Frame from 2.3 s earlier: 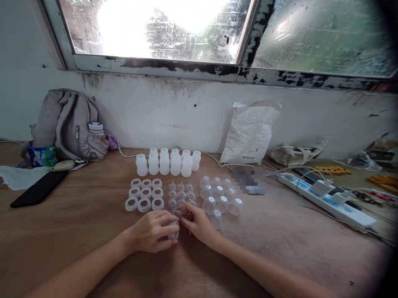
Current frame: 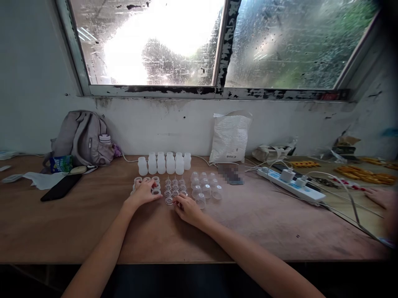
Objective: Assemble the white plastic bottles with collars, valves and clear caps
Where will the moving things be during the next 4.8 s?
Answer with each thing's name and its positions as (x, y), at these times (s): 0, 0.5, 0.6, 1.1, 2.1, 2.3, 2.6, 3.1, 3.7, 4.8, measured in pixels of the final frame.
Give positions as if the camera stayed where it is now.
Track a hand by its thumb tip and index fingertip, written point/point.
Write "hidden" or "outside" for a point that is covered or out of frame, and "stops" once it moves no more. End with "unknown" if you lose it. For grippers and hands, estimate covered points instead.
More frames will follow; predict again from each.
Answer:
white plastic collar ring: (155, 190) (167, 195) (168, 196) (168, 199) (172, 200) (172, 199) (173, 200) (177, 198) stops
clear silicone nipple valve: (169, 201) (169, 201) (169, 201) (169, 200) (172, 200) (172, 199) (173, 200) (178, 198) stops
left hand: (161, 195)/(156, 189) (170, 198)/(169, 190) (171, 201)/(170, 193) (173, 205)/(172, 197) (173, 206)/(178, 195) (172, 205)/(177, 194) (173, 206)/(178, 196) (175, 203)/(179, 194) (176, 198)/(176, 193) (176, 197)/(176, 195)
right hand: (177, 205)/(173, 204) (178, 206)/(175, 206) (177, 205)/(175, 206) (174, 202)/(169, 195) (179, 200)/(177, 199) (180, 202)/(176, 199) (180, 200)/(177, 198) (184, 193)/(180, 190) (182, 199)/(178, 190) (180, 197)/(176, 194)

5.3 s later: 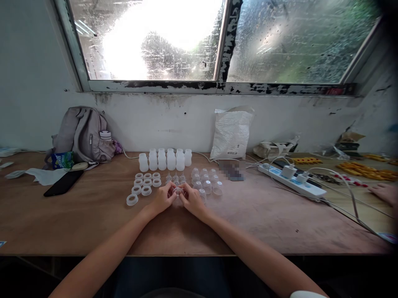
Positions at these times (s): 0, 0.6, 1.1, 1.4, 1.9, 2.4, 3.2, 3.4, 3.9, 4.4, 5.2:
white plastic collar ring: (177, 192) (177, 192) (178, 192) (177, 191) (177, 193) (174, 193) (173, 192) (175, 190) (166, 182) (164, 179) (171, 183)
clear silicone nipple valve: (177, 191) (177, 192) (178, 191) (177, 190) (177, 192) (174, 193) (173, 191) (175, 190) (166, 180) (164, 177) (172, 180)
white plastic bottle: (180, 162) (180, 162) (180, 162) (180, 162) (180, 162) (180, 162) (180, 162) (180, 162) (180, 162) (179, 160) (172, 197)
left hand: (176, 192)/(176, 191) (176, 192)/(176, 193) (177, 193)/(177, 189) (176, 193)/(177, 190) (175, 194)/(176, 191) (173, 194)/(173, 190) (174, 190)/(174, 185) (175, 196)/(180, 184) (171, 184)/(169, 175) (170, 182)/(164, 174) (174, 188)/(173, 179)
right hand: (181, 192)/(178, 189) (180, 191)/(179, 192) (182, 193)/(179, 188) (181, 193)/(178, 189) (180, 194)/(178, 191) (178, 199)/(175, 191) (179, 190)/(178, 185) (180, 189)/(181, 184) (180, 160)/(184, 157) (177, 159)/(184, 155) (171, 201)/(171, 188)

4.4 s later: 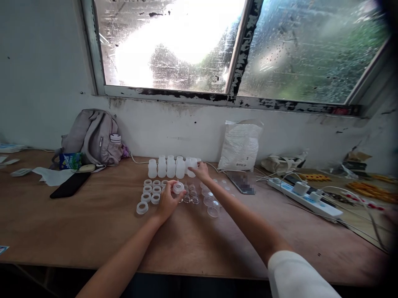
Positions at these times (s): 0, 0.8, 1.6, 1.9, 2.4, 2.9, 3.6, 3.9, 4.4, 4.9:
white plastic collar ring: (178, 188) (187, 193) (190, 192) (189, 192) (191, 194) (187, 195) (186, 198) (191, 201) (189, 190) (188, 194)
clear silicone nipple valve: (178, 186) (187, 190) (190, 186) (189, 187) (191, 190) (187, 189) (185, 195) (190, 199) (188, 187) (186, 189)
white plastic bottle: (191, 169) (185, 208) (188, 205) (187, 205) (187, 207) (189, 211) (190, 209) (194, 222) (192, 201) (193, 214)
left hand: (184, 191)/(178, 183) (190, 199)/(189, 189) (185, 193)/(185, 182) (184, 191)/(185, 182) (188, 195)/(188, 185) (193, 200)/(186, 185) (202, 199)/(196, 198) (206, 208)/(201, 205) (202, 191)/(198, 188) (197, 202)/(195, 198)
right hand: (189, 167)/(195, 164) (184, 212)/(185, 198) (186, 210)/(186, 197) (186, 210)/(186, 197) (186, 211)/(185, 199) (187, 213)/(183, 201) (186, 213)/(188, 195) (188, 229)/(186, 222) (186, 212)/(187, 207) (186, 219)/(184, 210)

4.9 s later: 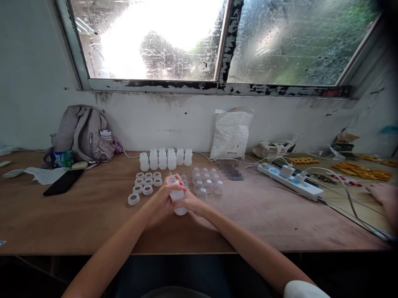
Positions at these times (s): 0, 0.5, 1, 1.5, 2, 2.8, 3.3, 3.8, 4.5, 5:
white plastic collar ring: (174, 183) (175, 184) (183, 182) (184, 181) (185, 180) (187, 180) (189, 179) (189, 191) (188, 198) (189, 199)
clear silicone nipple valve: (172, 178) (175, 180) (183, 177) (185, 175) (186, 175) (188, 174) (193, 174) (195, 192) (194, 200) (194, 201)
white plastic bottle: (179, 201) (175, 198) (181, 193) (182, 192) (183, 193) (183, 193) (183, 190) (178, 189) (177, 194) (178, 195)
clear dome cap: (202, 195) (201, 195) (193, 169) (186, 172) (187, 174) (189, 173) (193, 174) (196, 193) (195, 200) (195, 201)
left hand: (182, 189)/(181, 186) (184, 190)/(182, 180) (189, 203)/(187, 191) (190, 203)/(188, 195) (189, 200)/(189, 193) (191, 199)/(190, 191) (188, 192)/(182, 184) (175, 177)/(174, 179) (171, 180)/(175, 187) (171, 180)/(175, 188)
right hand: (172, 206)/(171, 198) (199, 194)/(201, 189) (194, 172)/(195, 161) (189, 175)/(189, 164) (188, 181)/(188, 169) (196, 170)/(189, 169) (199, 170)/(196, 170) unknown

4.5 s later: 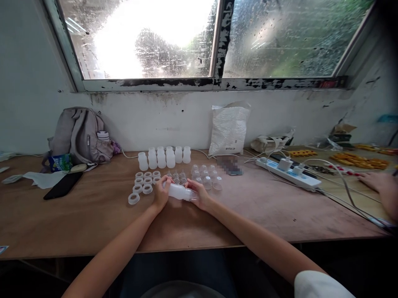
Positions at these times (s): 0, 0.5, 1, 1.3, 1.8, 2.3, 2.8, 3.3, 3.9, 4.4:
white plastic collar ring: (187, 195) (188, 196) (187, 195) (185, 193) (180, 190) (188, 190) (188, 188) (187, 179) (186, 176) (184, 151)
clear silicone nipple valve: (193, 196) (194, 197) (193, 196) (191, 195) hidden hidden hidden (193, 179) (187, 171) (186, 147)
white plastic bottle: (177, 191) (177, 192) (177, 192) (176, 190) (171, 187) (180, 190) (180, 188) (176, 181) (184, 188) (182, 158)
clear dome cap: (193, 196) (194, 197) (193, 196) (192, 195) (186, 190) (192, 190) (191, 188) (194, 179) (186, 172) (186, 146)
left hand: (170, 178)/(174, 185) (169, 178)/(174, 186) (168, 180)/(174, 186) (167, 176)/(173, 183) (162, 175)/(169, 181) (173, 184)/(177, 186) (174, 182)/(176, 184) (170, 177)/(171, 175) (192, 196)/(189, 185) (173, 178)/(173, 177)
right hand: (188, 179)/(187, 187) (187, 180)/(187, 188) (188, 180)/(188, 188) (188, 181)/(188, 188) (180, 189)/(181, 188) (188, 182)/(190, 191) (188, 180)/(189, 188) (190, 177)/(192, 173) (185, 179)/(186, 171) (182, 150)/(188, 142)

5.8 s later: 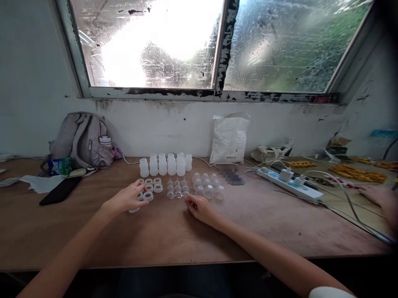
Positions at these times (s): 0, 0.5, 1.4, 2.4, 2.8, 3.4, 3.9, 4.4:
white plastic collar ring: (133, 207) (140, 202) (175, 185) (182, 190) stops
clear silicone nipple valve: (170, 194) (171, 194) (180, 195) (183, 191) (183, 192) (184, 189) stops
left hand: (148, 201)/(148, 195) (143, 206)/(144, 200) (173, 183)/(178, 184) (186, 195)/(184, 186) (188, 199)/(185, 186) (182, 189)/(183, 185) stops
right hand: (189, 204)/(184, 204) (171, 195)/(171, 190) (182, 195)/(183, 191) (188, 195)/(188, 185) (187, 192)/(187, 186) (188, 188)/(189, 184) (188, 189)/(186, 187) (188, 191)/(185, 190)

